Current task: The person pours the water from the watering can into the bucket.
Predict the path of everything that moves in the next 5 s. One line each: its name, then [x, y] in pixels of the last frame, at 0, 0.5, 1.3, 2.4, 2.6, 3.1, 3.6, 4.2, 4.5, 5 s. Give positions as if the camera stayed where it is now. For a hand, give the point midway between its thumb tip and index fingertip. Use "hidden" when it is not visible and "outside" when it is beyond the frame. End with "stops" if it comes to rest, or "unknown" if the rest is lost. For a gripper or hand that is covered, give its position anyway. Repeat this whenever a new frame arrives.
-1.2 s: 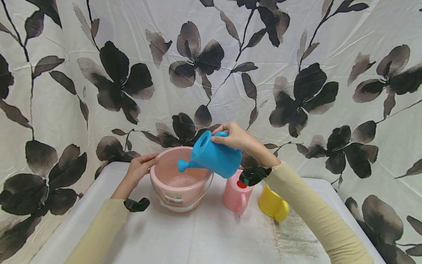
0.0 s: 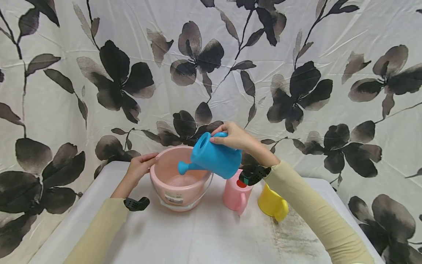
blue watering can: [217, 155] [217, 155] [217, 156] [219, 157] [219, 157] [217, 154] [221, 155] [224, 158] stops
right hand: [205, 138] [205, 138] [204, 140] [206, 141] [206, 141] [206, 138] [218, 138] [232, 144] [235, 149] [240, 153]

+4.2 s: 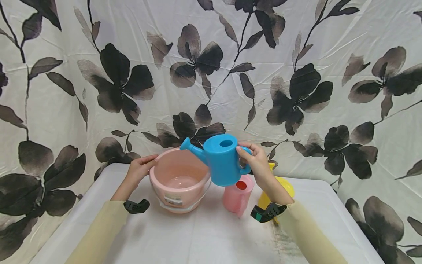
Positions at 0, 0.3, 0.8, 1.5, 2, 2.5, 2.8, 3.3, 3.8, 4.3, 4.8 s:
blue watering can: [223, 160] [223, 162] [224, 162] [269, 165] [309, 173] [325, 184] [323, 190] [316, 198] [315, 201] stops
right hand: [231, 146] [234, 151] [238, 155] [287, 165] [327, 179] [339, 188] [336, 193] [326, 198] [322, 200] [321, 203] [320, 206]

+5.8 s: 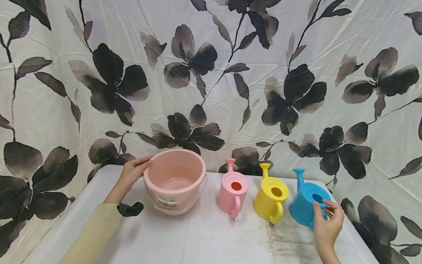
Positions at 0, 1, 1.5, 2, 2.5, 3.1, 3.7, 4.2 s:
yellow watering can: [271, 198] [271, 198] [272, 196] [272, 193] [271, 192] [271, 192] [277, 193] [278, 190]
right hand: [310, 200] [273, 201] [276, 197] [278, 193] [278, 192] [277, 188] [285, 189] [287, 185]

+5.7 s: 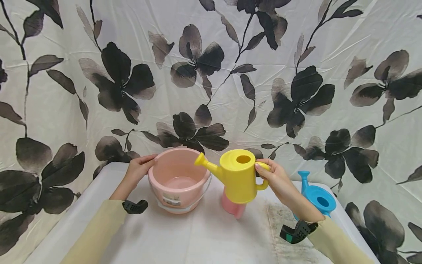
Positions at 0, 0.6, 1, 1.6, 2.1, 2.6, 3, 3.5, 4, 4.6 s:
yellow watering can: [239, 176] [234, 170] [232, 169] [229, 167] [226, 164] stops
right hand: [248, 164] [240, 157] [236, 155] [231, 153] [230, 150] [227, 150] [225, 149] [224, 148] stops

